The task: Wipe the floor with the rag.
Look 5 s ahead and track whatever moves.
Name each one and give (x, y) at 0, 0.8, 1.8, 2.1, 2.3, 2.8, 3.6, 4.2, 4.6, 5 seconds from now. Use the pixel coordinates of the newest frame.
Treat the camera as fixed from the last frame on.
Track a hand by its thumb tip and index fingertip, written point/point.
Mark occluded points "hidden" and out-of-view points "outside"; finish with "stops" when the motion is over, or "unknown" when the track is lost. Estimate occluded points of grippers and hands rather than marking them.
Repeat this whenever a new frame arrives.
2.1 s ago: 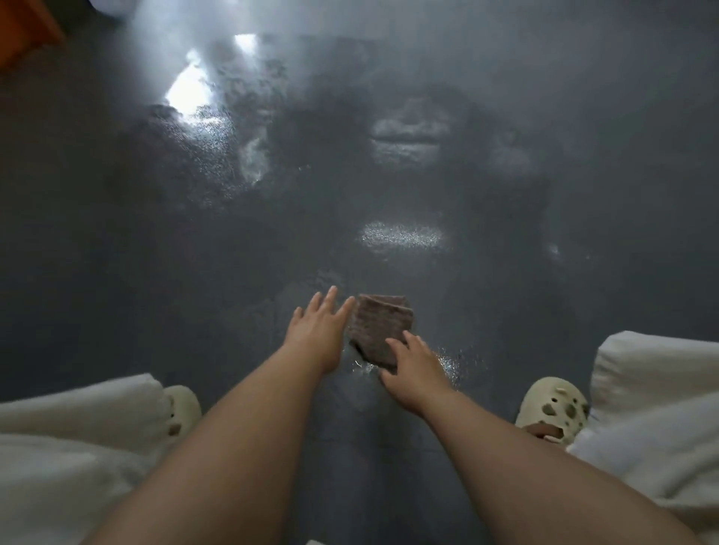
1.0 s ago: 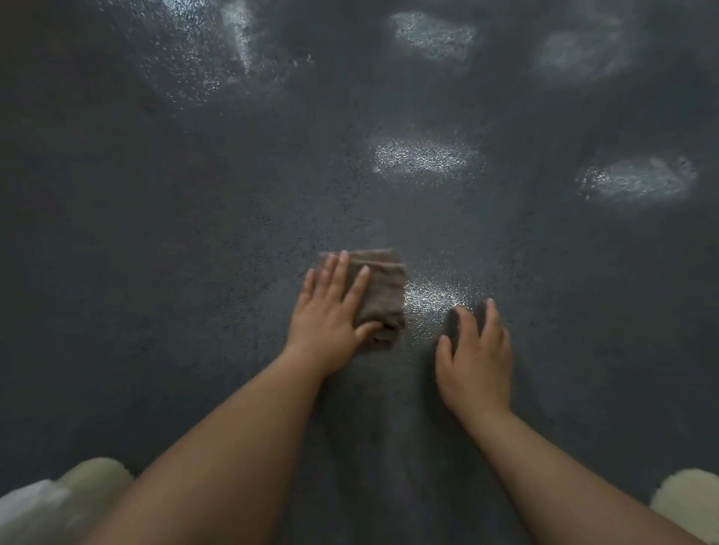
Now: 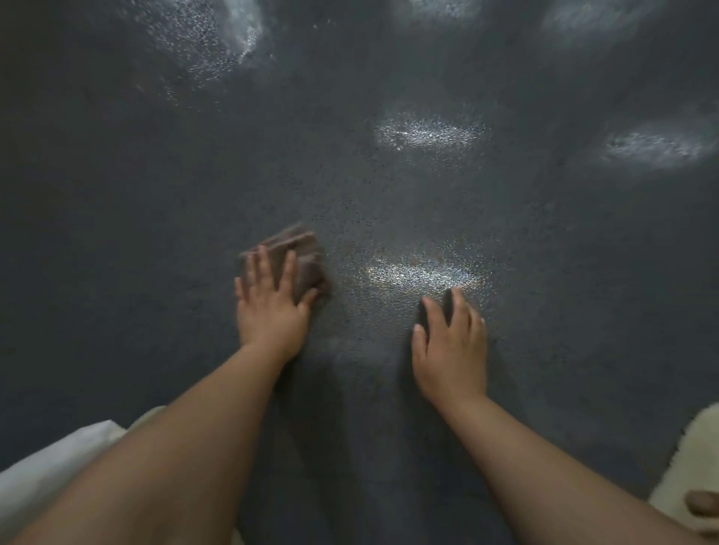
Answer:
folded brown rag: (284, 270) (253, 324) (239, 319) (143, 278) (59, 308) (242, 278) (101, 183) (341, 229) (259, 309) (65, 391)
left hand: (310, 285)/(285, 244) (277, 344)/(252, 301) (256, 348)/(256, 300) (165, 287)/(142, 252) (91, 308)/(51, 290) (271, 301)/(253, 256) (131, 181)/(93, 165) (356, 256)/(358, 214) (264, 348)/(261, 299) (102, 391)/(53, 378)
right hand: (418, 324)/(427, 304) (389, 322)/(397, 292) (253, 312)/(269, 288) (247, 313)/(263, 282) (245, 315)/(260, 284) (283, 292)/(298, 257) (289, 240)/(293, 217) (360, 234)/(370, 214) (254, 311)/(259, 288) (183, 339)/(180, 309)

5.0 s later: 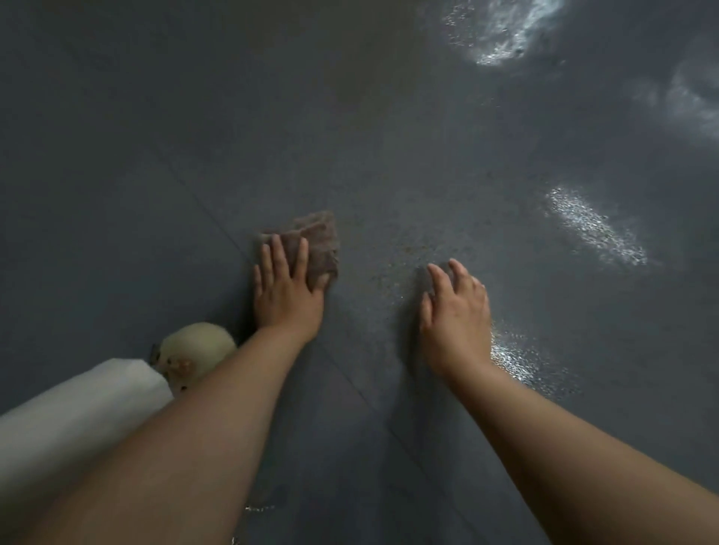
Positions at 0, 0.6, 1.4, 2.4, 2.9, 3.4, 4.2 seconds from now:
folded brown rag: (300, 253) (297, 200) (369, 150) (336, 243) (246, 237) (289, 217) (413, 391)
left hand: (322, 274)/(298, 235) (318, 212)/(296, 178) (389, 166)/(379, 124) (356, 266)/(347, 214) (276, 243)/(240, 219) (308, 236)/(288, 195) (405, 403)/(421, 372)
right hand: (425, 293)/(432, 263) (404, 264)/(420, 232) (405, 253)/(424, 225) (394, 301)/(420, 275) (393, 303)/(419, 277) (401, 307)/(421, 280) (461, 363)/(474, 347)

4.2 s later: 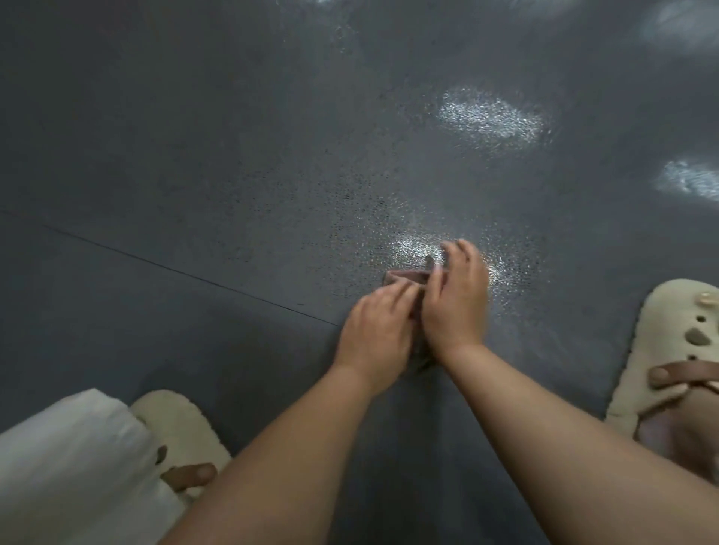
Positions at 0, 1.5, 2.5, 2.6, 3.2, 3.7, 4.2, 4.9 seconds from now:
folded brown rag: (413, 309) (542, 338) (546, 389) (552, 373) (581, 423) outside (653, 328) (667, 253)
left hand: (411, 320)/(412, 292) (458, 357)/(460, 290) (453, 357)/(457, 305) (455, 361)/(455, 304) (517, 353)/(539, 300) (581, 357)/(611, 298) (598, 309)/(613, 258) (607, 346)/(596, 269)
right hand: (438, 262)/(442, 247) (499, 330)/(520, 295) (504, 395)/(505, 359) (521, 390)/(511, 357) (534, 419)/(550, 384) (684, 372)/(695, 338) (601, 317)/(603, 278) (624, 242)/(637, 205)

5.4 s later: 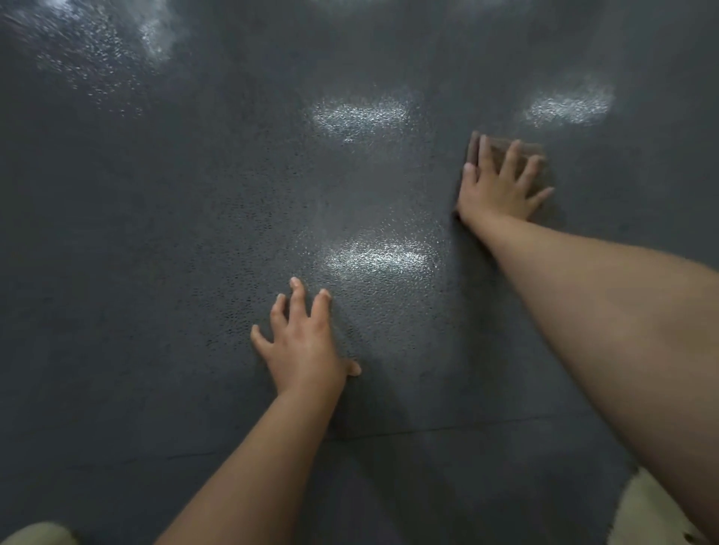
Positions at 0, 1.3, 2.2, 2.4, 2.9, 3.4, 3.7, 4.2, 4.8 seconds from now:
folded brown rag: (504, 178) (408, 387) (517, 418) (614, 374) (639, 484) (671, 330) (588, 390) (643, 249) (633, 325)
left hand: (358, 360)/(321, 282) (360, 351)/(353, 305) (470, 410)/(484, 354) (489, 412)/(503, 349) (526, 427)/(534, 351) (510, 385)/(511, 305) (522, 361)/(521, 277) (518, 360)/(517, 277) (535, 323)/(526, 269)
right hand: (466, 166)/(483, 139) (374, 438)/(357, 405) (481, 442)/(459, 392) (582, 386)/(589, 343) (585, 452)/(614, 429) (631, 307)/(649, 277) (538, 388)/(547, 355) (609, 238)/(619, 206) (589, 305)/(604, 272)

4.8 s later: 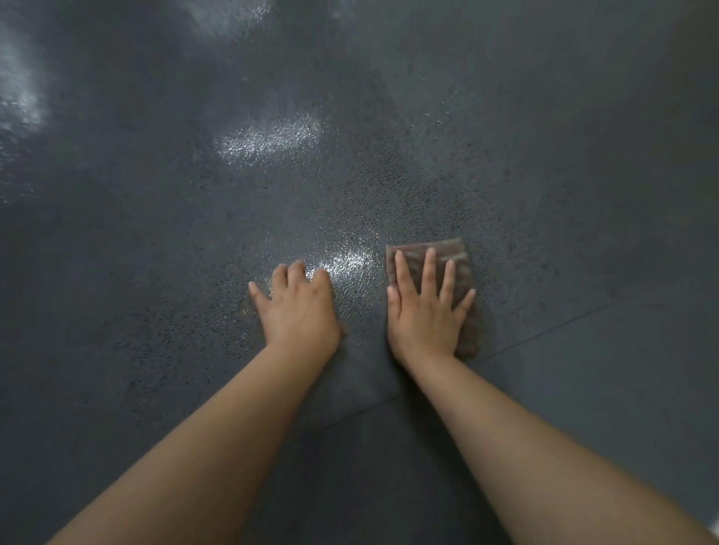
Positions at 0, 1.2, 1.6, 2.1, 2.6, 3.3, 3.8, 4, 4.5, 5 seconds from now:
folded brown rag: (433, 294) (424, 163) (498, 293) (341, 419) (409, 351) (306, 274) (282, 241) (332, 222) (80, 390) (382, 344)
left hand: (339, 319)/(321, 267) (355, 278)/(334, 217) (343, 377)/(330, 313) (295, 504)/(264, 399) (300, 516)/(247, 416) (297, 514)/(251, 414) (293, 513)/(251, 414) (296, 511)/(252, 418) (101, 506)/(53, 489) (287, 516)/(252, 431)
right hand: (390, 286)/(399, 250) (398, 171)/(398, 138) (461, 295)/(474, 259) (310, 477)/(300, 440) (364, 352)/(374, 308) (264, 284)/(259, 243) (263, 263)/(251, 226) (300, 233)/(302, 198) (54, 445)/(2, 428) (354, 366)/(358, 320)

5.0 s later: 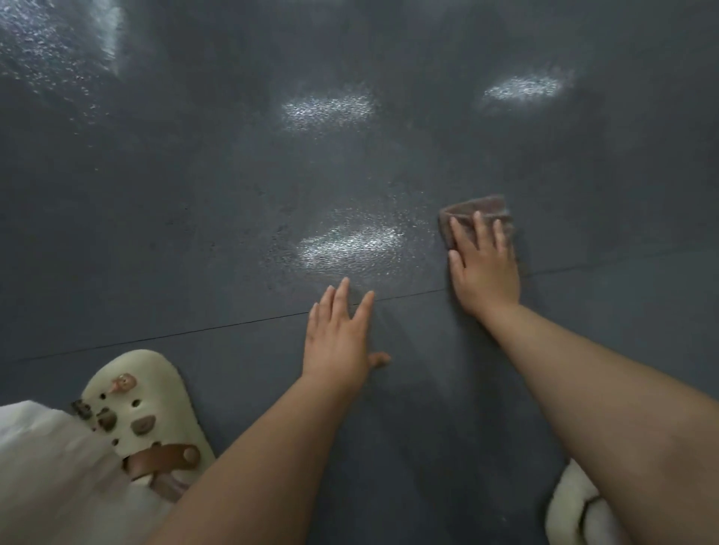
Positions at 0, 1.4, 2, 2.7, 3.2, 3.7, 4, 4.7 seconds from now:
folded brown rag: (477, 237) (594, 359) (609, 306) (422, 309) (306, 355) (407, 270) (396, 263) (293, 249)
left hand: (389, 345)/(368, 279) (461, 380)/(468, 292) (466, 376)/(460, 290) (310, 335)/(290, 294) (237, 363)/(222, 321) (262, 406)/(213, 341) (243, 393)/(208, 342) (138, 378)/(92, 347)
right hand: (451, 251)/(456, 218) (551, 354)/(570, 340) (570, 296)/(595, 273) (408, 338)/(399, 304) (272, 392)/(265, 356) (381, 279)/(387, 242) (352, 269)/(369, 233) (265, 262)/(266, 226)

